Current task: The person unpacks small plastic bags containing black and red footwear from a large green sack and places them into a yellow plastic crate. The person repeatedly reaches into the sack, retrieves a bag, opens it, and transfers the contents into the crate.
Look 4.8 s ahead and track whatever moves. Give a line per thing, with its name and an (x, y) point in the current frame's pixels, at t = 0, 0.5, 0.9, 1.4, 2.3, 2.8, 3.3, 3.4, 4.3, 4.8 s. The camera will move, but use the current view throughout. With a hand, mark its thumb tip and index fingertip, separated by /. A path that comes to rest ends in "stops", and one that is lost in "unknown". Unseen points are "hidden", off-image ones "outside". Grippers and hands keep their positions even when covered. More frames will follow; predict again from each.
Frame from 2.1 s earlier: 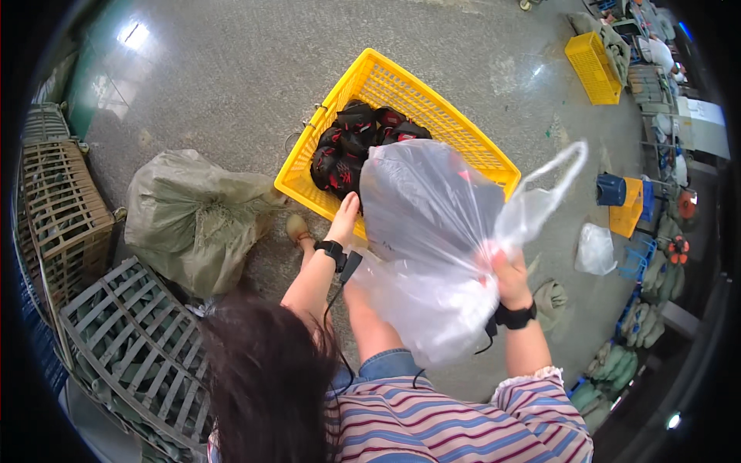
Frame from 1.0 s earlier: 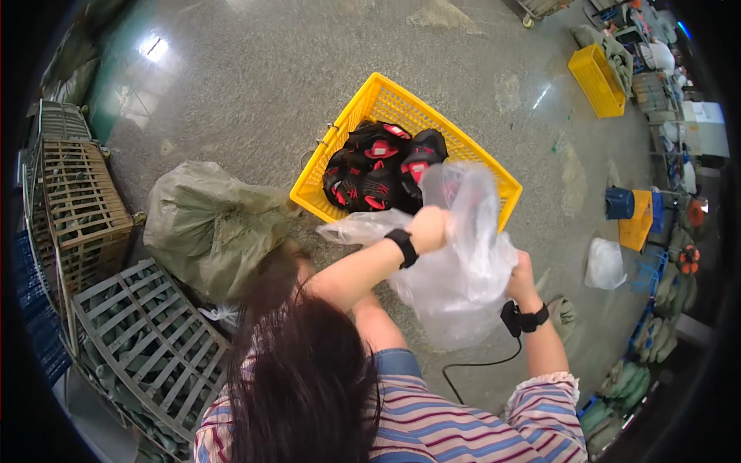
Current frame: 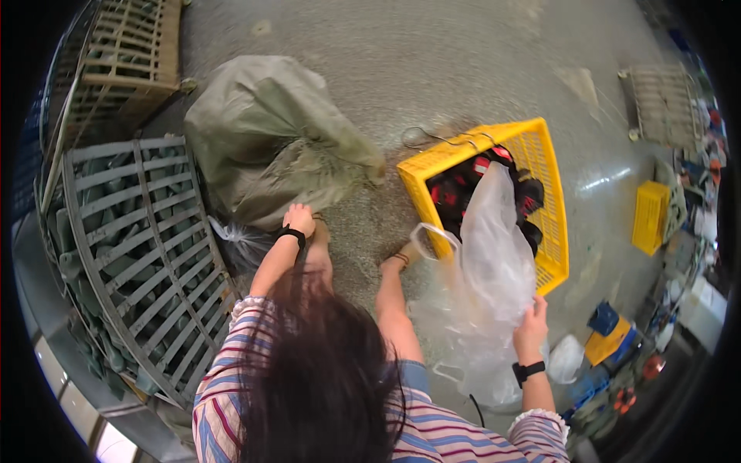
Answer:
large green woven sack: (276, 141) (267, 134) (249, 130) (274, 114) stops
bunch of empty clear plastic bags: (480, 295) (402, 238) (370, 198) (393, 180) (408, 216) (464, 306) (492, 333) (492, 335) (476, 333) (499, 334)
clear plastic bag of footwear: hidden hidden hidden (272, 200) (247, 166) (533, 171) (520, 246) (520, 248) (517, 271) (537, 267)
left hand: (310, 218)/(311, 208) (282, 199)/(283, 196) (297, 188)/(300, 186) (229, 231)/(224, 222) (234, 195)/(225, 184) (476, 204)/(482, 182) (505, 189)/(500, 182) (507, 204)/(512, 190) (514, 242)/(512, 229) (530, 133)/(525, 141)
right hand: (525, 318)/(525, 312) (361, 250)/(357, 238) (322, 200)/(323, 188) (344, 217)/(347, 213) (391, 277)/(406, 287) (480, 324)/(488, 309) (520, 296)/(520, 301) (523, 297)/(521, 305) (515, 309)/(515, 311) (555, 320)/(548, 314)

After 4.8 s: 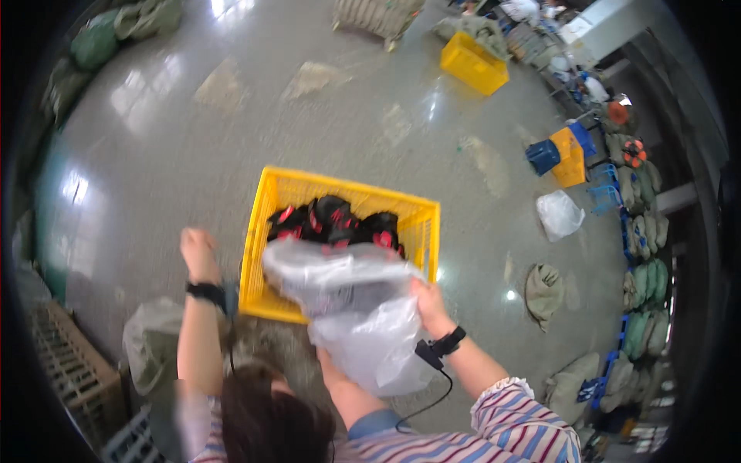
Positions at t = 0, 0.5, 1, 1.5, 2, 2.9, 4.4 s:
bunch of empty clear plastic bags: (373, 345) (398, 394) (361, 351) (427, 350) (396, 327) (379, 293) (284, 364)
clear plastic bag of footwear: (338, 275) (333, 296) (350, 252) (355, 255) (355, 242) (326, 256) hidden
left hand: (210, 236)/(210, 245) (292, 323)/(299, 324) (310, 298)/(317, 299) (403, 286)/(394, 292) (422, 320)/(407, 313) (363, 385)/(367, 379) (229, 377)/(220, 373)
right hand: (411, 280)/(401, 283) (502, 332)/(461, 318) (400, 283)/(395, 285) (458, 317)/(462, 303) (450, 265)/(444, 261) (447, 326)/(443, 323) (298, 404)/(306, 399)

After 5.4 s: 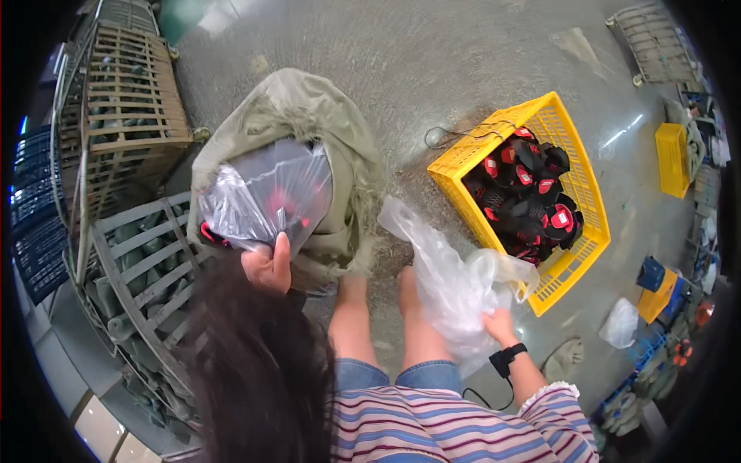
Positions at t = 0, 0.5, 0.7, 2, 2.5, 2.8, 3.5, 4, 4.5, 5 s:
bunch of empty clear plastic bags: (457, 284) (496, 353) (498, 348) (567, 300) (548, 304) (546, 306) (523, 291) (531, 301) (544, 309) (587, 307)
clear plastic bag of footwear: (269, 194) (596, 257) (604, 265) (562, 243) (543, 249) (541, 236) (534, 190) (566, 210) (600, 258) (601, 240)
left hand: (280, 237)/(282, 248) (562, 286)/(554, 276) (590, 262)/(569, 269) (571, 268)/(564, 261) (519, 213)/(521, 210) (508, 228)/(507, 208) (501, 245)/(494, 223) (575, 278)/(567, 277) (627, 250)/(618, 255) (565, 234)/(576, 229)
right hand: (481, 317)/(488, 318) (514, 374)/(512, 373) (524, 353)/(522, 355) (588, 265)/(587, 262) (574, 278)/(574, 273) (561, 287)/(570, 263) (521, 260)/(539, 242) (543, 268)/(550, 264) (567, 280)/(571, 274) (609, 286)/(609, 285)

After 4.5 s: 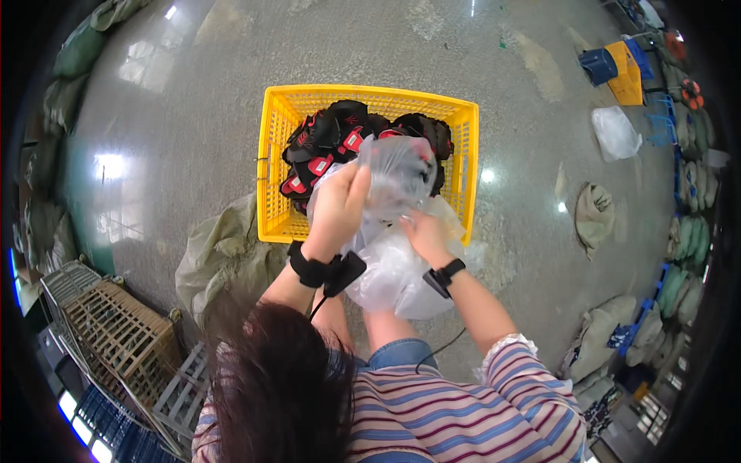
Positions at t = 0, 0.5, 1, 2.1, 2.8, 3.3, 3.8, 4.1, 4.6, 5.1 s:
bunch of empty clear plastic bags: (399, 269) (386, 261) (405, 274) (384, 247) (391, 278) (404, 267) (398, 273) (427, 270) (396, 263) (392, 290)
clear plastic bag of footwear: (388, 183) (358, 174) (371, 193) (358, 160) (415, 181) (428, 170) (409, 175) (424, 173) (388, 183) (397, 180)
left hand: (359, 168)/(356, 184) (332, 205)/(334, 190) (322, 180)/(329, 175) (362, 178)/(350, 140) (416, 210)/(412, 209) (384, 226)/(373, 197) (398, 191)/(398, 172) (396, 179)/(413, 169) (387, 202)/(387, 172) (366, 207)/(373, 195)
right hand: (404, 221)/(408, 209) (408, 208)/(409, 206) (450, 214)/(460, 210) (393, 184)/(390, 157) (415, 214)/(420, 206) (446, 190)/(440, 180) (425, 206)/(414, 204) (448, 221)/(450, 205) (422, 216)/(414, 210) (400, 239)/(390, 224)

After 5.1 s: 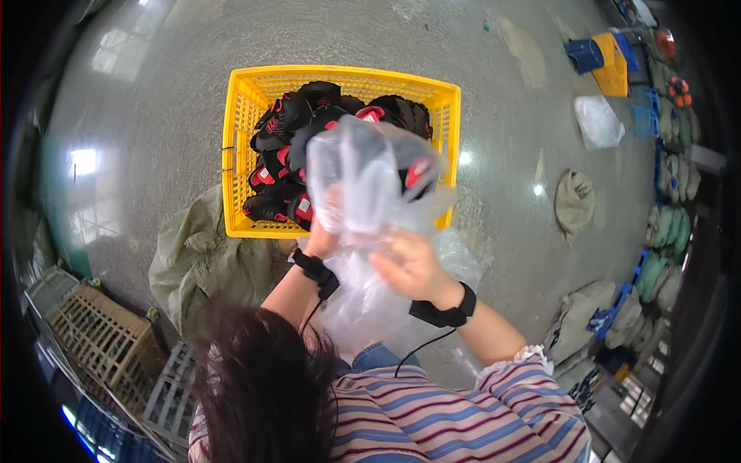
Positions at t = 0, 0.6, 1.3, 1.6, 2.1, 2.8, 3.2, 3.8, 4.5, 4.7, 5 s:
large green woven sack: (206, 260) (206, 260) (206, 260) (206, 260) (206, 260) (206, 260) (206, 260) (206, 260) (157, 292) (142, 291) (179, 250)
bunch of empty clear plastic bags: (370, 301) (354, 260) (380, 262) (386, 270) (441, 277) (287, 283) (217, 321) (271, 292) (238, 285) (205, 268) (158, 242)
clear plastic bag of footwear: (373, 174) (347, 156) (341, 186) (360, 168) (383, 129) hidden hidden hidden hidden hidden hidden
left hand: (339, 202)/(346, 188) (347, 205)/(355, 169) (388, 172)/(385, 171) (349, 130)/(338, 124) (319, 51)/(298, 55) (299, 310)/(275, 252) (232, 331)/(226, 308) (239, 295)/(242, 294) (172, 294)/(163, 285) (133, 320)/(119, 313) (145, 292)/(140, 286)
right hand: (378, 244)/(366, 227) (332, 237)/(317, 219) (321, 279)/(323, 280) (391, 246)/(390, 247) (478, 228)/(476, 221) (275, 290)/(273, 259) (230, 334)/(206, 306) (265, 282)/(264, 281) (228, 277)/(220, 275) (184, 265)/(178, 263) (153, 252)/(149, 253)

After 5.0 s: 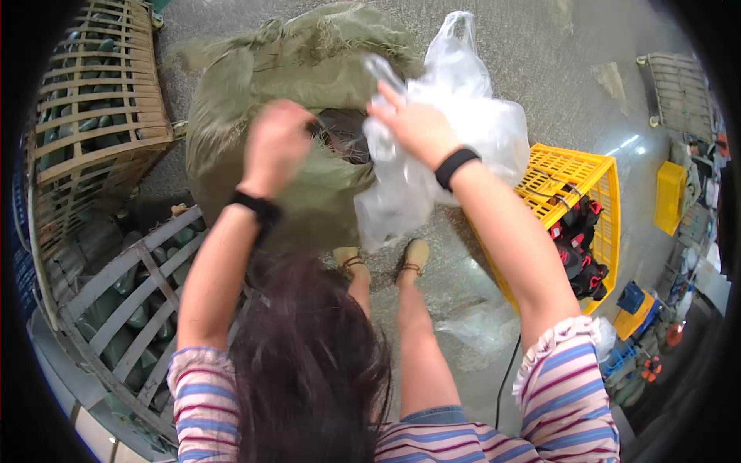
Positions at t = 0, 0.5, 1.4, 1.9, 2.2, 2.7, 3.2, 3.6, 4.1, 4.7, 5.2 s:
bunch of empty clear plastic bags: (440, 139) (472, 331) (487, 381) (515, 389) (549, 371) (578, 318) (588, 323) (597, 336) (592, 345) (576, 355) (582, 332)
clear plastic bag of footwear: (338, 133) (336, 155) hidden (629, 321) (555, 233) (595, 267) (608, 273) (621, 282) (612, 281) (639, 300) (616, 268)
left hand: (294, 138)/(300, 121) (336, 170)/(315, 176) unknown
right hand: (402, 126)/(387, 114) (475, 354)/(468, 342) (488, 380)/(490, 375) (524, 391)/(522, 387) (574, 346)/(568, 349) (594, 273)/(594, 266) (605, 272)/(596, 277) (611, 304)/(606, 305) (610, 314)/(609, 307) (595, 330)/(602, 313) (587, 293)/(594, 277)

